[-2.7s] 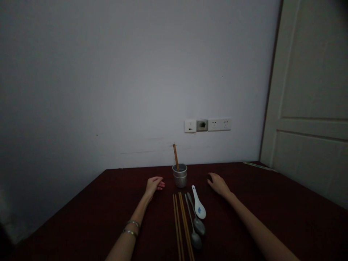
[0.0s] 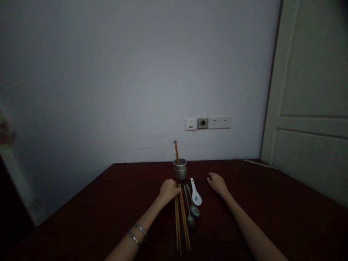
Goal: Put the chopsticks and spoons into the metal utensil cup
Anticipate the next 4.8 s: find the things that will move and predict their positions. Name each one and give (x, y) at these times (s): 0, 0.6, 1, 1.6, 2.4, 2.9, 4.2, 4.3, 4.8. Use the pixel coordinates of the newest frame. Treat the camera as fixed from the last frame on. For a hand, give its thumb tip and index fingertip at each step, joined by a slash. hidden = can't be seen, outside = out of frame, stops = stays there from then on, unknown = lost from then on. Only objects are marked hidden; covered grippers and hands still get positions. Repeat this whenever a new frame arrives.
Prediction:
pair of wooden chopsticks: (177, 217) (183, 185) (186, 182) (184, 180) (190, 174) (189, 178) stops
left hand: (178, 189)/(175, 189) (182, 155)/(179, 159) (187, 157)/(185, 160) (184, 155)/(182, 159) (187, 151)/(186, 150) (188, 151)/(187, 155) (187, 149)/(186, 153) stops
right hand: (209, 177)/(208, 175) (209, 177)/(208, 175) (208, 178)/(206, 175) (184, 168)/(179, 167) (187, 166)/(184, 169) (186, 168)/(181, 170) (186, 161)/(180, 161) stops

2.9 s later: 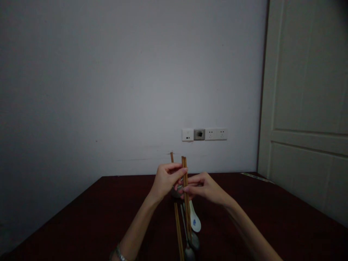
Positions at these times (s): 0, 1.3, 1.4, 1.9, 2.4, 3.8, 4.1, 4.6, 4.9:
right hand: (186, 190)/(180, 192) (185, 181)/(178, 180) (185, 181)/(178, 180) (185, 181)/(179, 181) (186, 182)/(181, 182) (186, 183)/(181, 184) stops

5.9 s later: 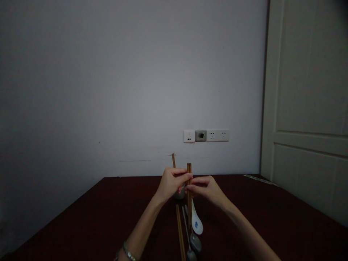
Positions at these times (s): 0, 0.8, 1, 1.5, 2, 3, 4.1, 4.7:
pair of wooden chopsticks: (190, 201) (189, 201) (189, 202) (189, 203) (189, 194) (179, 168) (177, 171) (177, 172)
left hand: (192, 174)/(190, 181) (191, 172)/(190, 178) (191, 173)/(190, 179) (189, 174)/(189, 179) (163, 166)/(166, 168) (154, 182)/(157, 185) stops
right hand: (189, 187)/(184, 189) (188, 188)/(185, 188) (187, 188)/(185, 189) (187, 189)/(185, 191) (187, 180)/(187, 181) (178, 161)/(179, 161) (176, 167)/(177, 168) (177, 169)/(177, 167)

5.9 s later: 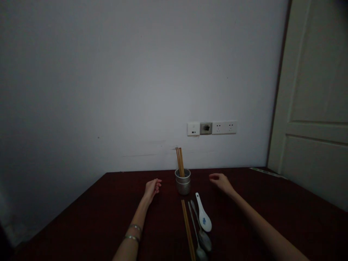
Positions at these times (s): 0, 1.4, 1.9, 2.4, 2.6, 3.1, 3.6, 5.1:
pair of wooden chopsticks: (188, 231) (188, 231) (186, 234) (186, 234) (186, 234) (184, 230) (184, 204) (194, 203)
left hand: (158, 178)/(161, 181) (178, 203)/(176, 206) (186, 210)/(182, 210) unknown
right hand: (211, 179)/(209, 177) (223, 203)/(222, 196) (223, 203)/(222, 196) (224, 203)/(222, 196) (224, 203)/(223, 196) (224, 203)/(222, 196) (223, 203)/(222, 196) (196, 198)/(188, 198)

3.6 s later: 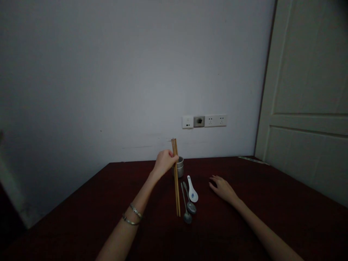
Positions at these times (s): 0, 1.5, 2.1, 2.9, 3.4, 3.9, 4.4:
pair of wooden chopsticks: (177, 185) (184, 181) (186, 183) (185, 183) (185, 184) (185, 182) (186, 186)
left hand: (176, 157)/(173, 160) (184, 153)/(181, 152) (184, 152)/(183, 152) (185, 154)/(182, 155) stops
right hand: (210, 183)/(210, 179) (180, 168)/(175, 171) (183, 173)/(176, 173) (182, 174)/(176, 175) stops

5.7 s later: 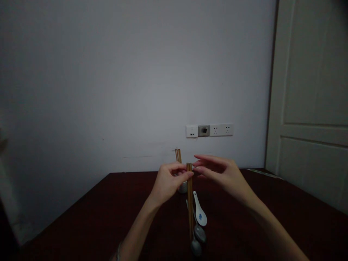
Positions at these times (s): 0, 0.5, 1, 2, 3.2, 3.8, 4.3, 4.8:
pair of wooden chopsticks: (191, 203) (189, 201) (191, 200) (192, 201) (185, 197) (185, 200) (189, 195) (192, 181)
left hand: (193, 172)/(192, 174) (190, 169)/(187, 171) (192, 171)/(192, 169) (196, 173)/(197, 169) (185, 170)/(186, 166) (187, 172)/(186, 171) (167, 171)/(167, 174) (163, 183)/(164, 188)
right hand: (199, 172)/(193, 159) (184, 194)/(181, 194) (186, 191)/(182, 194) (201, 168)/(195, 159) (185, 190)/(182, 187) (181, 192)/(181, 193) (187, 184)/(184, 184) (190, 169)/(189, 171)

